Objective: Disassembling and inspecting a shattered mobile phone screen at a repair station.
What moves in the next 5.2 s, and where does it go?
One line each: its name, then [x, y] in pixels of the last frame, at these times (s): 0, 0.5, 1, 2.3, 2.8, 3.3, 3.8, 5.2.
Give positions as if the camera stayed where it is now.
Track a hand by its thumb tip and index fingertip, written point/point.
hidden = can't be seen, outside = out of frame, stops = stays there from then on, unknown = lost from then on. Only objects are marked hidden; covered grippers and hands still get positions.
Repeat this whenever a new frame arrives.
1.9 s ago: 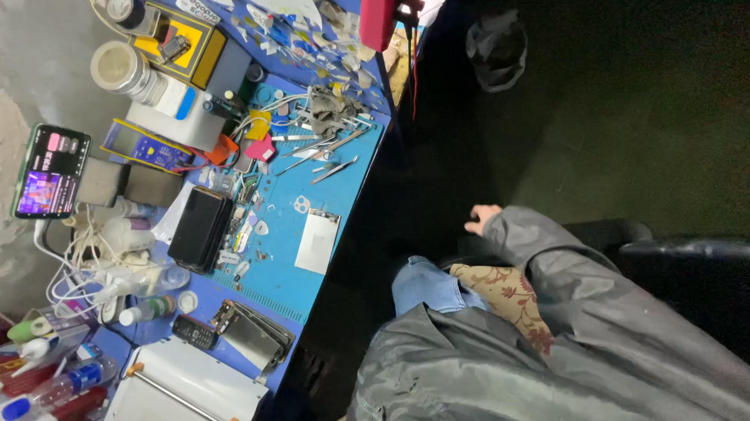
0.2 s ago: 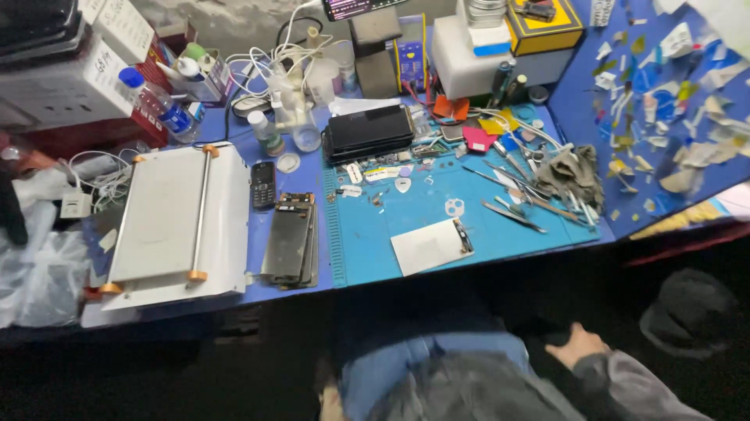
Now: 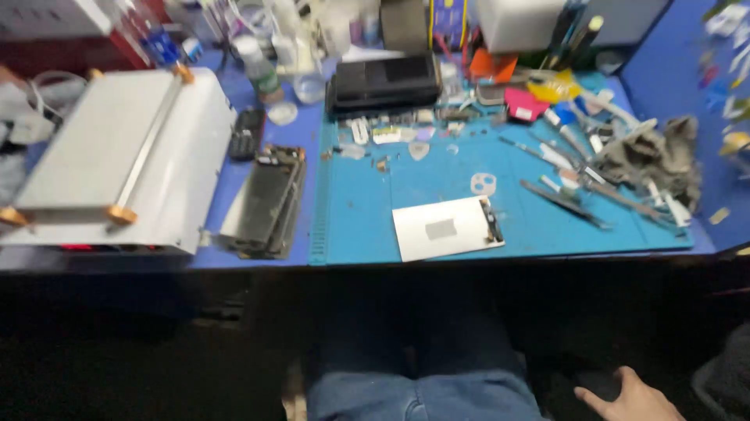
shattered phone screen panel: [448, 228] [448, 228] [448, 228] [492, 364] [530, 389] [556, 394] [562, 367] [612, 314]
right hand: [581, 400]/[622, 385] [576, 403]/[617, 381] outside outside/[676, 415] [619, 408]/[639, 360] [640, 415]/[707, 363] [661, 417]/[652, 356] [743, 378]/[734, 333]

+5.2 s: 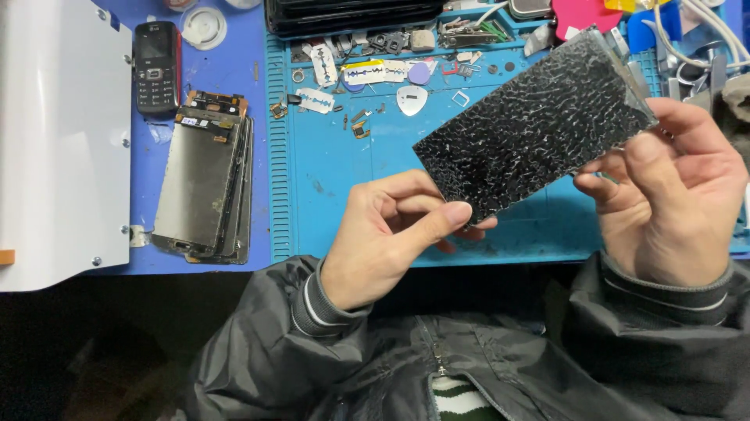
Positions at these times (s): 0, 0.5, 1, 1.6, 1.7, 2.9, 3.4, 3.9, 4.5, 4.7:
shattered phone screen panel: [533, 129] [520, 128] [495, 168] [482, 176] [489, 184] [474, 156] [487, 151] [539, 176] [498, 144] [512, 139]
left hand: [464, 215]/[448, 227] [452, 251]/[463, 170] [441, 193]/[438, 194] [428, 182]/[427, 150] [428, 189]/[428, 171] [423, 162]/[416, 127] [415, 192]/[430, 178] [499, 212]/[507, 164] [451, 181]/[451, 150] [446, 181]/[441, 130]
right hand: [654, 143]/[654, 104] [626, 131]/[639, 88] [591, 133]/[573, 102] [514, 205]/[525, 192] [517, 207]/[522, 190] [557, 161]/[537, 153] [567, 155]/[557, 147] [537, 167]/[576, 99] [546, 137]/[568, 116] [555, 130]/[578, 115]

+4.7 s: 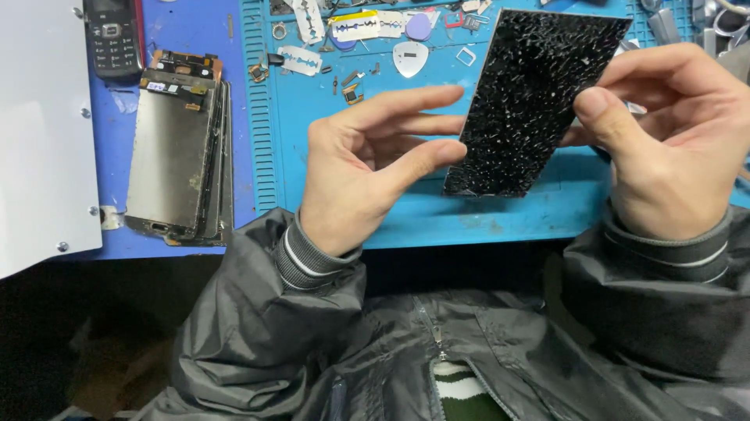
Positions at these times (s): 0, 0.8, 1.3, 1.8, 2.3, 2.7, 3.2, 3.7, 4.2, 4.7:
shattered phone screen panel: [530, 105] [519, 96] [521, 93] [499, 132] [489, 105] [479, 121] [484, 123] [481, 120] [476, 116] [478, 113]
left hand: [454, 156]/[449, 95] [420, 117]/[442, 97] [455, 166]/[451, 180] [448, 146]/[447, 147] [436, 130]/[435, 137] [431, 147]/[428, 101] [454, 128]/[455, 54] [460, 99]/[451, 85] [454, 93]/[448, 76] [458, 91]/[452, 77]
right hand: [581, 94]/[610, 75] [569, 103]/[574, 68] [573, 99]/[575, 68] [550, 137]/[558, 109] [525, 127]/[541, 103] [519, 140]/[526, 118] [524, 149]/[533, 123] [559, 135]/[544, 96] [554, 48]/[555, 40] [555, 50]/[555, 49]

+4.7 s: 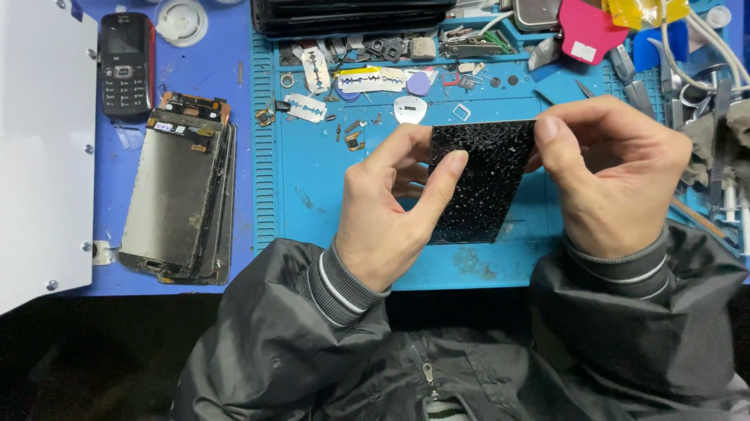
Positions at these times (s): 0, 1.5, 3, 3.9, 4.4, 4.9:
right hand: [542, 129]/[542, 127] [553, 129]/[544, 124] [551, 144]/[542, 129] [535, 145]/[540, 125] [538, 142]/[543, 123] [536, 131]/[537, 125]

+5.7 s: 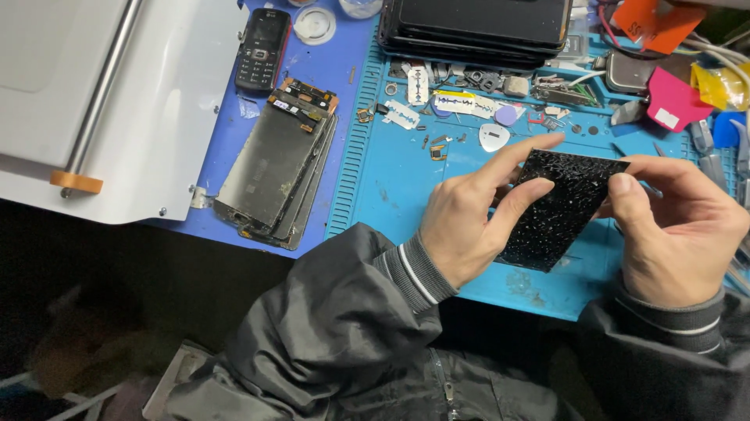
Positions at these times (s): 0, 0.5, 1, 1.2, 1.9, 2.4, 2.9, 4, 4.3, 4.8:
shattered phone screen panel: [555, 210] [560, 209] [577, 213] [571, 213] [566, 208] [553, 208] stops
left hand: [543, 190]/[547, 137] [540, 192]/[595, 165] [636, 176]/[632, 143] [665, 174]/[629, 159] [639, 170]/[615, 154] [622, 165]/[609, 157] [619, 169]/[612, 158] [626, 168]/[621, 157] stops
right hand: [618, 182]/[624, 170] [618, 185]/[625, 170] [621, 188]/[630, 170] [620, 194]/[629, 172] [615, 196]/[623, 176] [609, 196]/[619, 177] stops

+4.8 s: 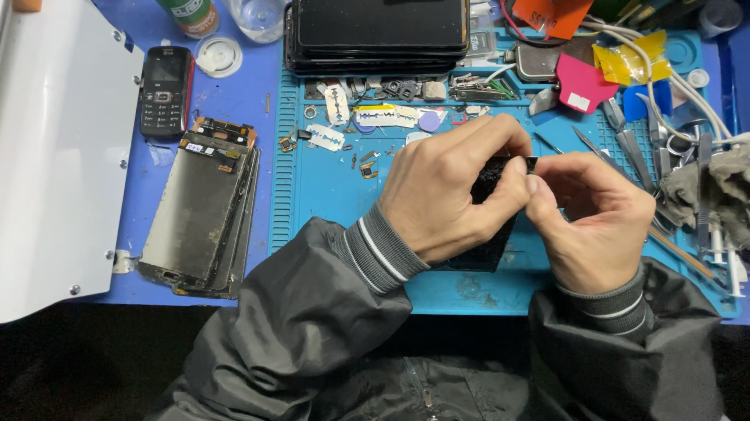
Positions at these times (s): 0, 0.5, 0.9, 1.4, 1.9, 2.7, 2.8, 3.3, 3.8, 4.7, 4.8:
right hand: [530, 187]/[536, 170] [527, 189]/[534, 172] [527, 186]/[529, 170] [541, 164]/[538, 169] [541, 192]/[534, 164] [548, 193]/[533, 169] [556, 178]/[537, 173] [533, 186]/[532, 169] [536, 172]/[533, 169] [533, 179]/[534, 171] [531, 185]/[532, 171]

